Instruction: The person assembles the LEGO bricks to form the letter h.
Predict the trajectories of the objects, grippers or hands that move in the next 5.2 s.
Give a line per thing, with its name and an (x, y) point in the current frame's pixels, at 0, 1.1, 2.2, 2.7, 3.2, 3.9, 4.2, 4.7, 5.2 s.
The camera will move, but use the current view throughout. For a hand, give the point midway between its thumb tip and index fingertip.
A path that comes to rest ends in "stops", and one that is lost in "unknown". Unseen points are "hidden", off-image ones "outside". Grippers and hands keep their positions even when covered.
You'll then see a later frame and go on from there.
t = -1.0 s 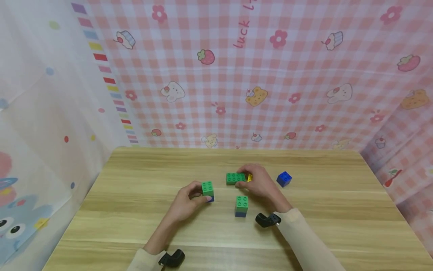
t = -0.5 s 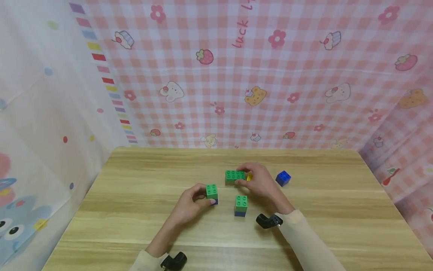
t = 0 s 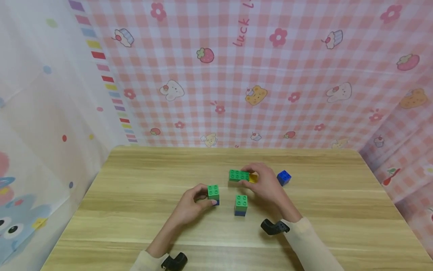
green-on-blue square brick stack: (214, 195) (218, 198) (219, 200) (219, 201) (221, 203) (222, 207) stops
long green brick: (239, 176) (242, 182) (237, 188) (234, 190) (231, 194) stops
left hand: (214, 195) (218, 198) (220, 200) (220, 200) (222, 201) (223, 202) (224, 202) (223, 196) (224, 197)
right hand: (238, 175) (241, 182) (236, 186) (234, 189) (230, 192) (228, 195) stops

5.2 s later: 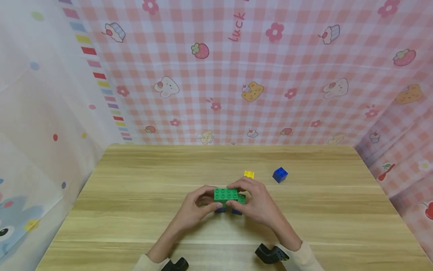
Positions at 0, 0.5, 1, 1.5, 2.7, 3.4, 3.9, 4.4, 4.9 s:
right hand: (225, 193) (231, 196) (233, 198) (231, 197) stops

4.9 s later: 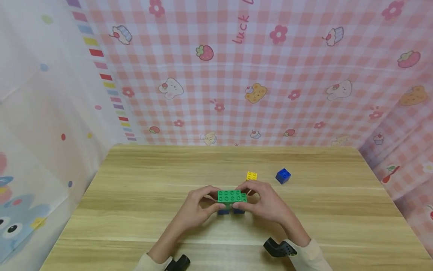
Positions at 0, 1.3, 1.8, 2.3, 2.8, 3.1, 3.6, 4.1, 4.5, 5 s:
right hand: (232, 197) (233, 199) (234, 199) (233, 198) (233, 197) (232, 197) (234, 196) (247, 182) (258, 174) (270, 168)

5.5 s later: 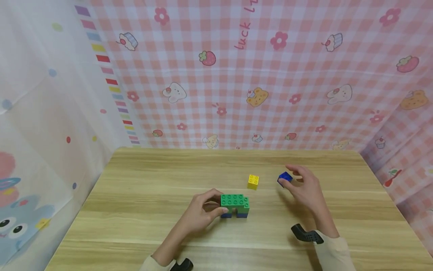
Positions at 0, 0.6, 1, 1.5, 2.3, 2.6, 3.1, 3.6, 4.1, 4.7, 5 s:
blue square brick: (285, 179) (285, 179) (285, 178) (283, 177) (275, 175) (271, 175) (261, 178) (254, 180) (246, 184) (238, 189) (234, 193)
right hand: (279, 171) (280, 174) (280, 174) (278, 173) (271, 171) (267, 171) (257, 173) (250, 176) (241, 180) (235, 185) (230, 189)

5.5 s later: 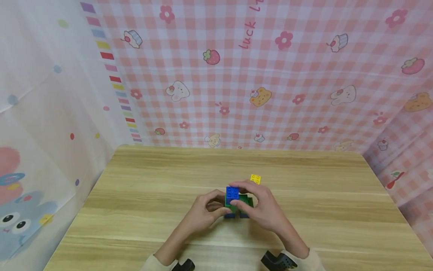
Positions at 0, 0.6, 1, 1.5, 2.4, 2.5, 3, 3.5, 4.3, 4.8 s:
right hand: (228, 191) (228, 192) (228, 192) (228, 193) (230, 191) (233, 189) (245, 181) (250, 178) stops

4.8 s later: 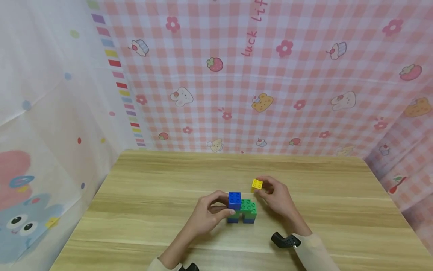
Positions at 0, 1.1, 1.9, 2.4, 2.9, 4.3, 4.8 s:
yellow square brick: (256, 186) (255, 184) (249, 183) (247, 182) (246, 183) (235, 192) (235, 192)
right hand: (253, 182) (252, 180) (246, 179) (245, 179) (244, 179) (232, 188) (232, 189)

